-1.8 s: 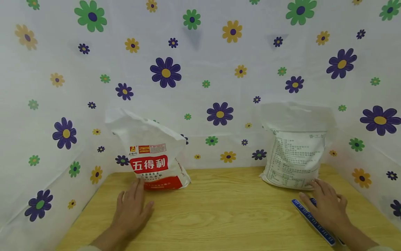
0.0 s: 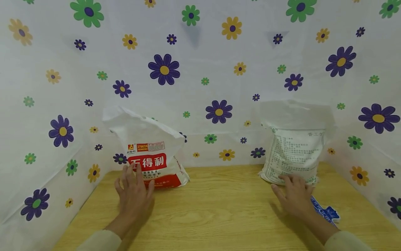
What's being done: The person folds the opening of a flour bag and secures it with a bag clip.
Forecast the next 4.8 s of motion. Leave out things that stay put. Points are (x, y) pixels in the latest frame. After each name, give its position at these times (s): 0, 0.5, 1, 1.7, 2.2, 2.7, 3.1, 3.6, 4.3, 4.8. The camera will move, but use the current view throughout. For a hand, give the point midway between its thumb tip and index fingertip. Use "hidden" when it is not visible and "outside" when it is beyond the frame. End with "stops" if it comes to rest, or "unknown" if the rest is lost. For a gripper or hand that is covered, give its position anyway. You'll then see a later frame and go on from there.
left hand: (144, 170) (148, 169) (150, 168) (158, 164) (163, 160) (165, 155) (165, 158) (167, 160) (170, 163) (172, 163)
right hand: (265, 176) (257, 175) (248, 175) (234, 175) (227, 176) (226, 176) (226, 176) (225, 176) (222, 176) (219, 176)

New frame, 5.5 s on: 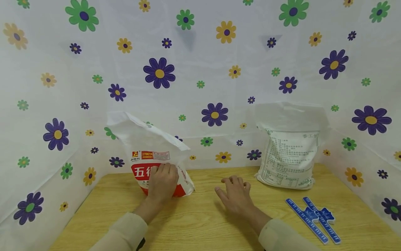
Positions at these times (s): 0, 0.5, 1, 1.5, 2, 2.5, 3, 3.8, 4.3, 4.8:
white flour bag with red label: (155, 158) (158, 159) (161, 161) (165, 162) (168, 164) stops
left hand: (171, 168) (174, 170) (177, 171) (180, 173) (184, 175) (188, 176) (177, 183) (150, 181) stops
right hand: (212, 180) (207, 181) (204, 181) (201, 181) (199, 183) (201, 187) stops

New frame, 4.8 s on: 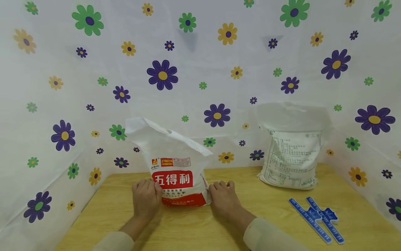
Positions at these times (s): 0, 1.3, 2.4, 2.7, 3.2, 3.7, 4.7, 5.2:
white flour bag with red label: (174, 165) (191, 166) (202, 168) stops
left hand: (154, 181) (172, 183) (179, 188) (183, 187) (182, 187) (182, 188) (176, 181) (177, 138)
right hand: (204, 189) (218, 189) (225, 192) (228, 190) (228, 190) (227, 191) (236, 182) (236, 146)

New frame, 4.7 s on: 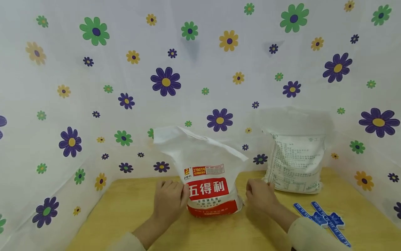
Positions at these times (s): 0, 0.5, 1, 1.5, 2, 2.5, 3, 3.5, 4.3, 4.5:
left hand: (179, 185) (179, 143) (197, 132) (198, 138) (207, 140) (205, 143) (200, 141) (200, 144) (201, 141) (203, 142)
right hand: (239, 186) (238, 150) (226, 150) (223, 152) (218, 150) (217, 155) (223, 154) (226, 156) (275, 177) (284, 185)

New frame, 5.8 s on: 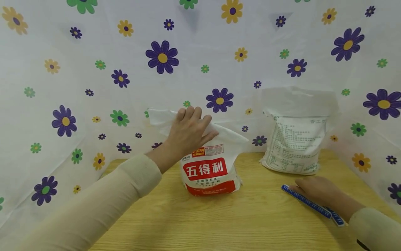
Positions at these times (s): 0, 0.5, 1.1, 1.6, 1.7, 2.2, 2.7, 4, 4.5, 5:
blue bag clip: (306, 200) (296, 189) (278, 165) (270, 153) (269, 152) (261, 149) (254, 145) (239, 140) (234, 139) (226, 136)
right hand: (283, 186) (278, 173) (266, 154) (260, 142) (258, 141) (250, 139) (245, 134) (233, 129) (228, 129) (221, 127)

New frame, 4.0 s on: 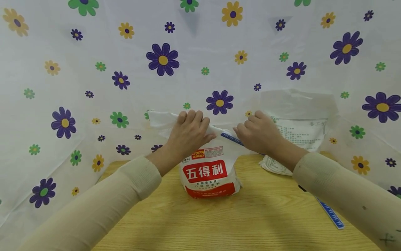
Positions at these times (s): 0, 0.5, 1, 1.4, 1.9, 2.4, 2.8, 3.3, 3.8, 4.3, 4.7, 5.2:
blue bag clip: (240, 142) (235, 141) (228, 138) (225, 138) (222, 136) (222, 132) (223, 128) (224, 132) stops
left hand: (203, 128) (203, 129) (203, 130) (202, 131) (204, 129) (201, 123) (196, 125) (186, 126) (170, 123) (156, 127) (155, 139) (165, 154)
right hand: (233, 131) (228, 131) (221, 129) (218, 127) (214, 123) (216, 123) (227, 124) (229, 129) (234, 135) (240, 145) (238, 152) (230, 162)

